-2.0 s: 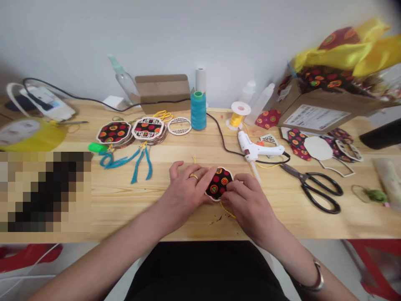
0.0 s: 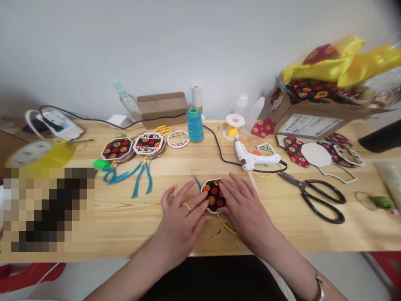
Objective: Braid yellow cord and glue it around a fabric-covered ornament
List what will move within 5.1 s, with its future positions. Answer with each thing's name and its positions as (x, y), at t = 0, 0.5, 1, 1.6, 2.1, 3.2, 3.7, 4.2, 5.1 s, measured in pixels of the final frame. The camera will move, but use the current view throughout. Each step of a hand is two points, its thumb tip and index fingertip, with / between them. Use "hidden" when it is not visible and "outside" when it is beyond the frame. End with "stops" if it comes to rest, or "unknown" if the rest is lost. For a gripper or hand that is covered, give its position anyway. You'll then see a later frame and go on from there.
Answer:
teal tassel: (198, 184) (199, 190) (147, 143) (189, 176) stops
left hand: (204, 210)/(211, 203) (191, 181)/(193, 183) (140, 153)/(138, 151) (194, 186)/(192, 165) (212, 210)/(218, 207) (209, 209)/(215, 210) (207, 210)/(216, 211) (213, 211)/(223, 204) (211, 206)/(225, 195)
right hand: (220, 205)/(218, 186) (220, 204)/(218, 186) (220, 204)/(218, 186) (221, 204)/(218, 185) (227, 202)/(220, 185) (234, 207)/(229, 197) (238, 207)/(228, 192) (233, 210)/(225, 206) (237, 204)/(231, 201)

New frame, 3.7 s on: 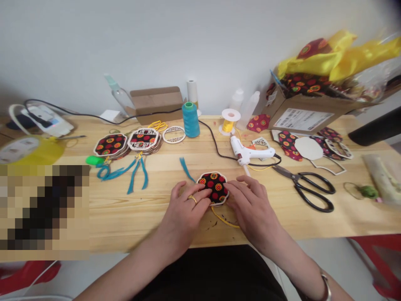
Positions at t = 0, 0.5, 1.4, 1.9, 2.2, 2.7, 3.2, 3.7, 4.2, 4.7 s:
left hand: (203, 204)/(212, 204) (209, 204)/(219, 198) (207, 199)/(221, 189) (221, 201)/(224, 180) (222, 214)/(225, 178) (222, 209)/(228, 183) (225, 212)/(227, 182) (221, 205)/(227, 182) (218, 204)/(224, 181) (209, 207)/(217, 182)
right hand: (234, 199)/(224, 186) (229, 203)/(221, 199) (232, 197)/(226, 195) (241, 201)/(225, 186) (239, 200)/(226, 189) (247, 219)/(224, 201) (252, 224)/(223, 206) (245, 221)/(227, 206) stops

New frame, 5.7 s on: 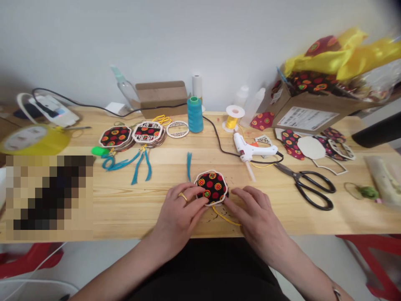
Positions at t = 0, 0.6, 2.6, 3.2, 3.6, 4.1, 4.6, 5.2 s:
right hand: (247, 216)/(223, 199) (249, 216)/(224, 201) (226, 275)/(207, 269) (218, 224)/(212, 209) (215, 223)/(213, 206) (216, 224)/(214, 206) (215, 224)/(214, 207) (221, 212)/(221, 212)

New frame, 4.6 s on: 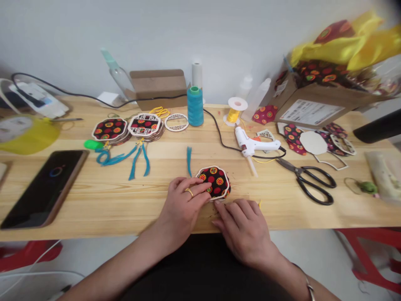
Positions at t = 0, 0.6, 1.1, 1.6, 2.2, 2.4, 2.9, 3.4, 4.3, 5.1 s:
left hand: (206, 198)/(212, 197) (210, 197)/(213, 197) (205, 197)/(212, 194) (205, 196)/(213, 194) (207, 196)/(213, 194) (208, 196)/(213, 196) (208, 201)/(214, 196) (204, 207)/(216, 196) (207, 200)/(213, 199) (208, 198)/(213, 200)
right hand: (216, 219)/(215, 202) (222, 208)/(222, 207) (225, 206)/(224, 212) (225, 205)/(225, 211) (224, 206)/(225, 213) (221, 211)/(223, 215) (226, 208)/(221, 192) (225, 209)/(217, 197) (225, 205)/(218, 198) (223, 205)/(218, 201)

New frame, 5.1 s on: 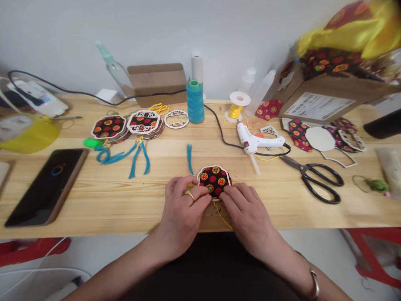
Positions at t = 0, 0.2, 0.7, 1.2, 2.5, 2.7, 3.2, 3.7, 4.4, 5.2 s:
left hand: (208, 197)/(214, 199) (207, 197)/(213, 198) (208, 199)/(218, 197) (209, 200)/(219, 198) (216, 198)/(210, 167) (216, 198)/(210, 167) (216, 202)/(212, 165) (217, 202)/(212, 165) (217, 202)/(215, 167) (217, 204)/(219, 169)
right hand: (225, 204)/(219, 200) (225, 204)/(218, 200) (226, 204)/(219, 200) (225, 204)/(219, 202) (232, 198)/(230, 180) (236, 197)/(235, 174) (235, 196)/(232, 174) (243, 196)/(240, 168) (235, 182)/(223, 181) (236, 181)/(222, 179)

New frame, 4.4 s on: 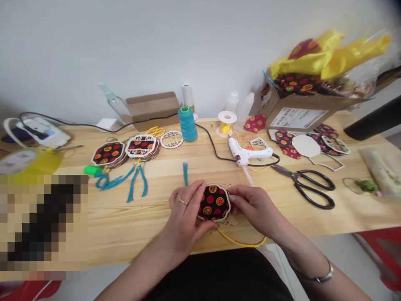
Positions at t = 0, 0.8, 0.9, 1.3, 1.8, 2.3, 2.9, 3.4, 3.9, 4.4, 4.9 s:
black floral fabric ornament with yellow cord: (213, 203) (214, 204) (214, 204) (215, 204) (215, 205) (215, 195) (212, 198) (212, 194) (208, 198) (207, 202) (211, 210)
left hand: (216, 219)/(209, 184) (216, 220)/(214, 185) (215, 221)/(214, 186) (216, 220)/(215, 185) (216, 222)/(214, 185) (202, 203)/(202, 190) (206, 194)/(212, 188) (214, 199)/(212, 185) (213, 199)/(214, 188) (210, 204)/(211, 189) (214, 212)/(216, 193)
right hand: (231, 197)/(219, 196) (231, 195)/(218, 194) (232, 194)/(219, 195) (228, 200)/(218, 195) (228, 200)/(222, 199) (227, 191)/(225, 190) (225, 195)/(225, 196) (225, 193)/(227, 195) (221, 197)/(224, 200) (221, 206)/(223, 208) (226, 204)/(220, 200)

